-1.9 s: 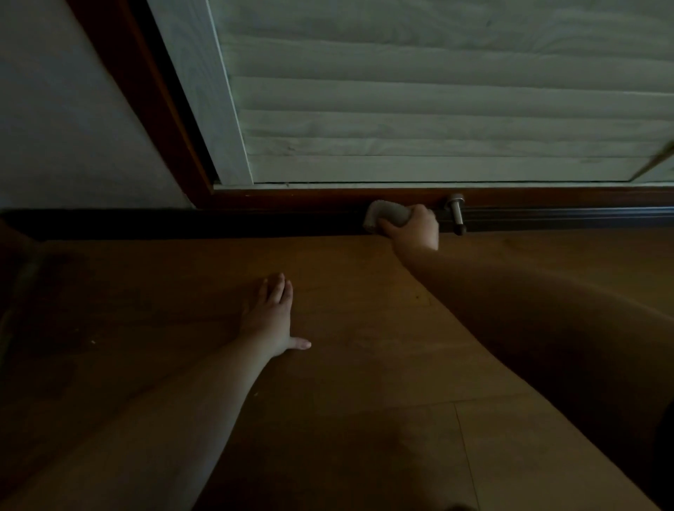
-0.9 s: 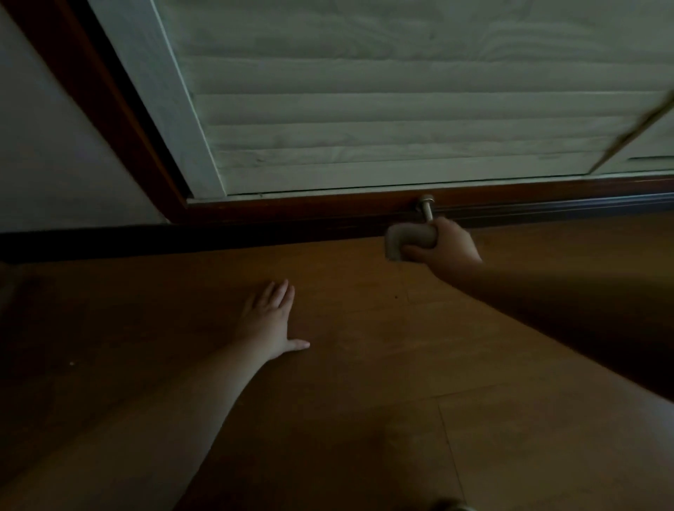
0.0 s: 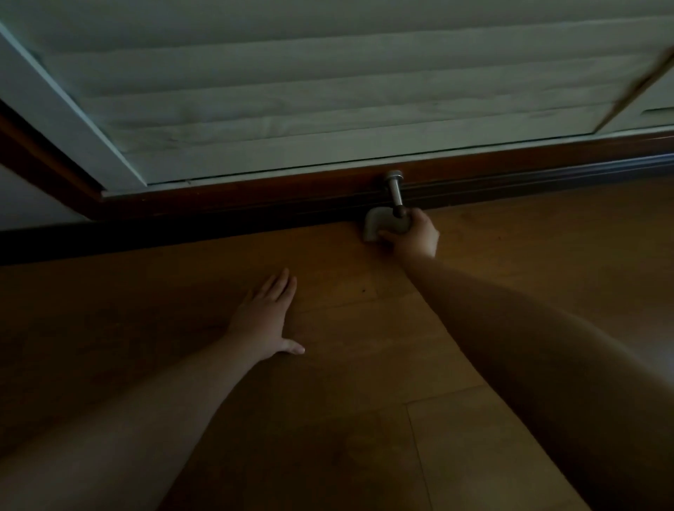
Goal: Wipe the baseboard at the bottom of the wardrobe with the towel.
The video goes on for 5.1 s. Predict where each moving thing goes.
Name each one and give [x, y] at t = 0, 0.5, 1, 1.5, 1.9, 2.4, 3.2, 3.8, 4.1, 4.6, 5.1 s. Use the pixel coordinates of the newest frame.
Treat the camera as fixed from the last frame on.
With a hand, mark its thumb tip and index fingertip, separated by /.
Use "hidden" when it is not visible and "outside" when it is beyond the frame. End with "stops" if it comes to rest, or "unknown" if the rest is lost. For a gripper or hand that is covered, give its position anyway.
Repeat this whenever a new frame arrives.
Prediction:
folded gray towel: [383, 221] [410, 219] [420, 209] [457, 202] [427, 193] [479, 182] [433, 266] [449, 304] outside hidden outside
left hand: [305, 347]/[294, 271] [303, 347]/[294, 271] [304, 347]/[295, 271] [304, 347]/[295, 272] [305, 347]/[295, 271] [304, 347]/[295, 272] [279, 323]/[277, 274] [262, 368]/[267, 291] [315, 466]/[347, 326] [623, 330]/[552, 74] [550, 254]/[478, 101]
right hand: [383, 234]/[399, 212] [398, 234]/[418, 216] [410, 224]/[427, 202] [447, 213]/[470, 201] [419, 202]/[435, 184] [474, 188]/[494, 177] [422, 278]/[447, 260] [438, 316]/[475, 287] outside unknown

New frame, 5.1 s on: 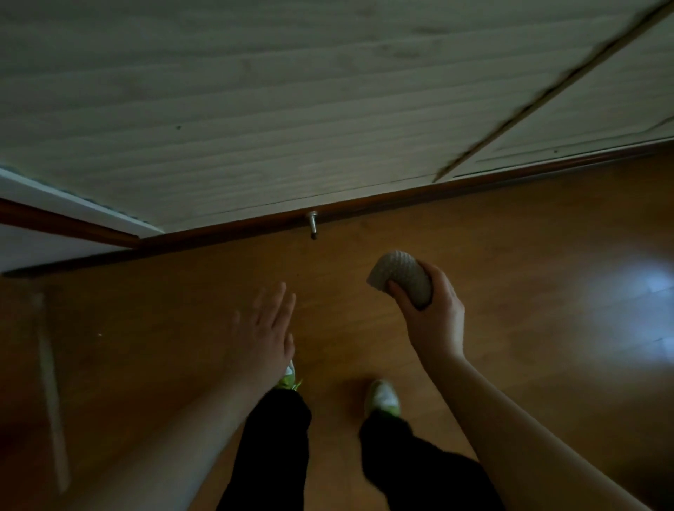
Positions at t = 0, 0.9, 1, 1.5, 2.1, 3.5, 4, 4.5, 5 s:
folded gray towel: [401, 275] [432, 244] [426, 243] [386, 247] [330, 230] [347, 229] [344, 225] [419, 211] [392, 218]
left hand: [295, 331]/[290, 288] [373, 332]/[354, 298] [366, 335]/[348, 301] [356, 313]/[338, 284] [355, 301]/[329, 266] [360, 291]/[340, 262] [359, 291]/[339, 264] [363, 282]/[353, 249] [364, 281]/[351, 253]
right hand: [392, 285]/[416, 260] [427, 255]/[437, 231] [420, 255]/[432, 231] [382, 255]/[390, 237] [330, 236]/[339, 223] [346, 236]/[354, 222] [345, 231]/[353, 218] [417, 217]/[428, 209] [392, 225]/[398, 206]

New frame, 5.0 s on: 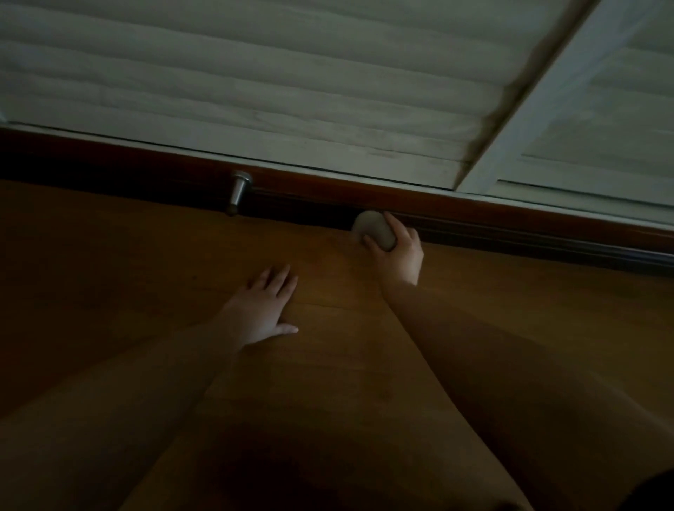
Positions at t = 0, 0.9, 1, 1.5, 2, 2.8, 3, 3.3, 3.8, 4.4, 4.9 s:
folded gray towel: [374, 228] [276, 205] [286, 204] [387, 217] [425, 222] [464, 225] [485, 238] [435, 262] [397, 242] [520, 259] [396, 235]
left hand: [298, 328]/[295, 274] [260, 336]/[242, 285] [261, 335]/[242, 284] [302, 325]/[301, 273] [322, 334]/[328, 278] [316, 326]/[305, 271] [338, 330]/[325, 273] [363, 337]/[359, 276] [351, 338]/[344, 280] [381, 341]/[398, 273] [383, 334]/[372, 270]
right hand: [369, 238]/[388, 212] [275, 211]/[289, 188] [283, 210]/[297, 188] [384, 220]/[400, 204] [423, 225]/[443, 213] [461, 235]/[478, 214] [480, 245]/[502, 227] [431, 270]/[449, 251] [394, 249]/[409, 232] [523, 268]/[537, 248] [394, 243]/[409, 225]

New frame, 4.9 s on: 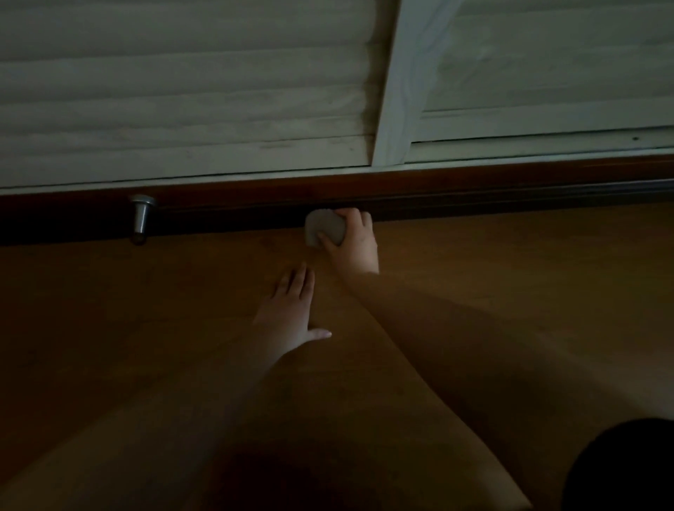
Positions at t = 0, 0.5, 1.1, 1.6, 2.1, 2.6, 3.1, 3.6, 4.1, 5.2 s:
folded gray towel: [324, 227] [425, 216] [390, 211] [376, 201] [469, 196] [474, 212] [416, 233] [523, 217] [458, 232] [525, 215]
left hand: [332, 331]/[311, 267] [332, 329]/[319, 266] [357, 317]/[329, 254] [347, 318]/[329, 258] [348, 320]/[353, 259] [367, 316]/[353, 256] [381, 319]/[365, 250] [380, 319]/[371, 246] stops
right hand: [322, 235]/[337, 212] [421, 228]/[432, 201] [386, 222]/[401, 193] [375, 210]/[389, 185] [464, 207]/[481, 184] [469, 222]/[495, 204] [412, 240]/[429, 220] [516, 228]/[541, 210] [452, 243]/[471, 222] [516, 225]/[544, 210]

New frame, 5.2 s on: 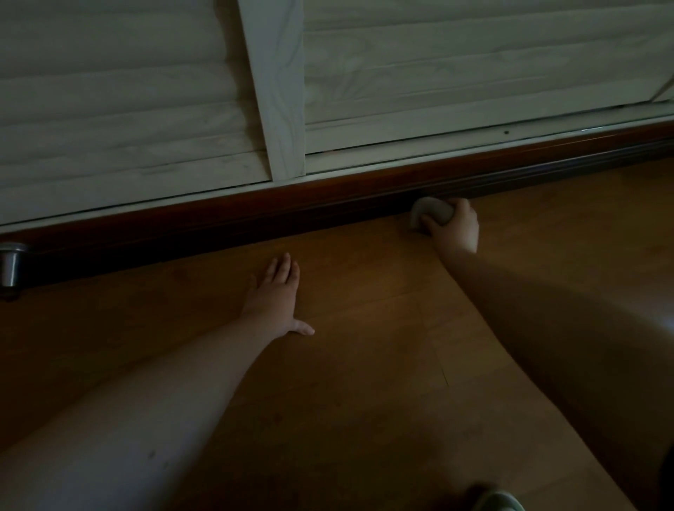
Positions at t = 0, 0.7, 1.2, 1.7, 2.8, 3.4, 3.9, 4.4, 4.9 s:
folded gray towel: [431, 211] [336, 208] [472, 198] [408, 235] outside outside outside [534, 213] [445, 222]
left hand: [312, 332]/[294, 260] [312, 331]/[295, 259] [312, 331]/[296, 260] [306, 334]/[296, 282] unknown
right hand: [425, 221]/[446, 204] [334, 217]/[349, 194] [469, 208]/[490, 192] [402, 243]/[425, 225] outside outside outside [534, 225]/[534, 196] [442, 237]/[449, 211]

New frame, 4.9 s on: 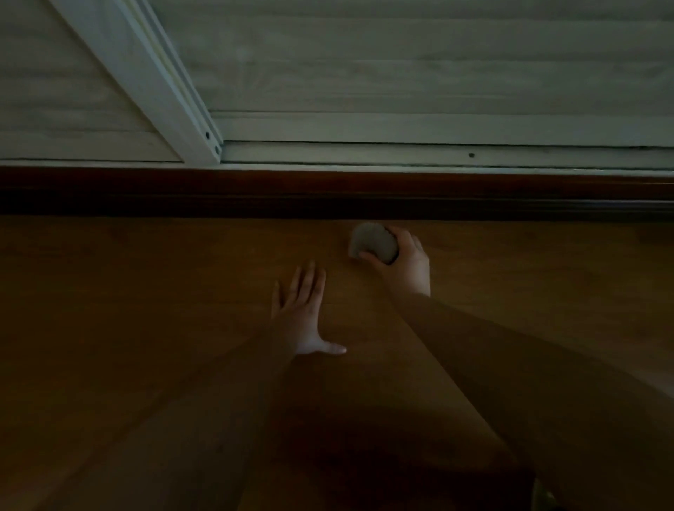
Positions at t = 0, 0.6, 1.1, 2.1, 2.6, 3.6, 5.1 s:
folded gray towel: [374, 240] [390, 227] [482, 235] [476, 219] [405, 230] [524, 204] [542, 243]
left hand: [349, 351]/[321, 266] [343, 348]/[319, 267] [345, 347]/[324, 267] [343, 346]/[325, 267] [343, 347]/[326, 268] [343, 347]/[333, 269] [391, 340]/[386, 261]
right hand: [362, 255]/[384, 230] [389, 238]/[402, 218] [475, 247]/[496, 234] [475, 234]/[490, 210] [402, 243]/[419, 212] [519, 217]/[541, 197] [537, 253]/[561, 239]

